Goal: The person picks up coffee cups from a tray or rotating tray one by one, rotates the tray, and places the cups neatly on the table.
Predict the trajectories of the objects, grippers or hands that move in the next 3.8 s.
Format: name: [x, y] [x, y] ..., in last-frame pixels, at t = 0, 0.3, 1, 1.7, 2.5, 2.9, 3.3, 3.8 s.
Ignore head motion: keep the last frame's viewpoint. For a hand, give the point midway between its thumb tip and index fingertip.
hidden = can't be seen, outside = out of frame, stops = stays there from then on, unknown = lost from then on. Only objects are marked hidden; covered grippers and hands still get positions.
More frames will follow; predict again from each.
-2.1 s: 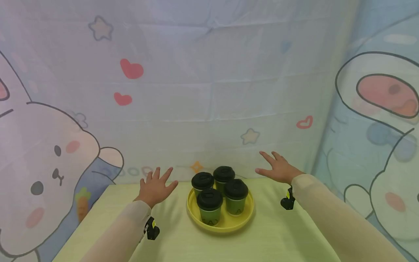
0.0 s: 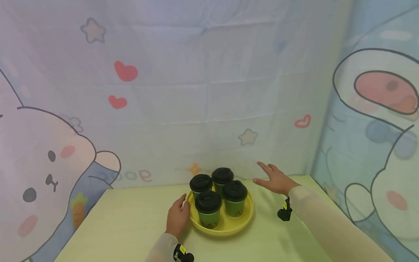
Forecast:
right hand: [252, 168] [252, 170] [246, 167] [229, 173] [226, 185] [226, 187] [227, 186] [232, 181]

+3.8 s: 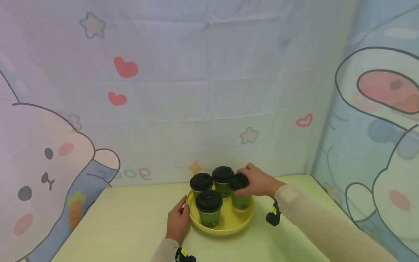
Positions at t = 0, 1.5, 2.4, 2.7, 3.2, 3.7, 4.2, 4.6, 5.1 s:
green coffee cup with black lid: [240, 192] [269, 181] [290, 179] [295, 179] [300, 182] [301, 186] [305, 186] stops
right hand: [233, 180] [260, 169] [281, 167] [287, 166] [292, 170] [293, 173] [296, 173] stops

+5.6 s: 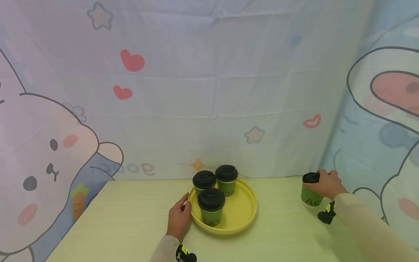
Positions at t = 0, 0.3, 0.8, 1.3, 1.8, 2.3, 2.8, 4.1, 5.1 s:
right hand: [304, 175] [303, 172] [293, 163] [277, 163] [265, 168] [261, 176] [257, 185] [252, 196] [250, 195]

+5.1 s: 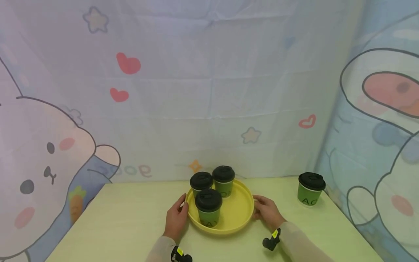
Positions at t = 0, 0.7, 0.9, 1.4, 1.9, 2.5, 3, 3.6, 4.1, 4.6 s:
left hand: [186, 193] [193, 187] [203, 187] [224, 193] [242, 207] [243, 218] [240, 220] [237, 221] [235, 222] [232, 223]

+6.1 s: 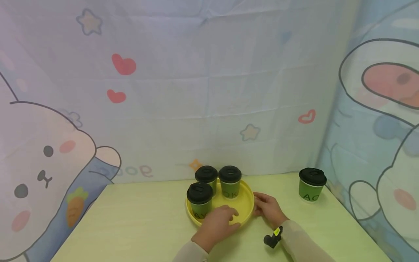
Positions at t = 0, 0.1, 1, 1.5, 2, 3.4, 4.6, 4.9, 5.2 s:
left hand: [235, 216] [237, 215] [239, 218] [237, 220] [232, 221] [184, 205] [188, 195] stops

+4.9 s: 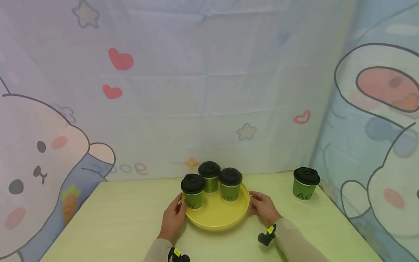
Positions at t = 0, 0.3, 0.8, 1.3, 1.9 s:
right hand: [244, 191] [245, 189] [239, 162] [223, 169] [224, 170]

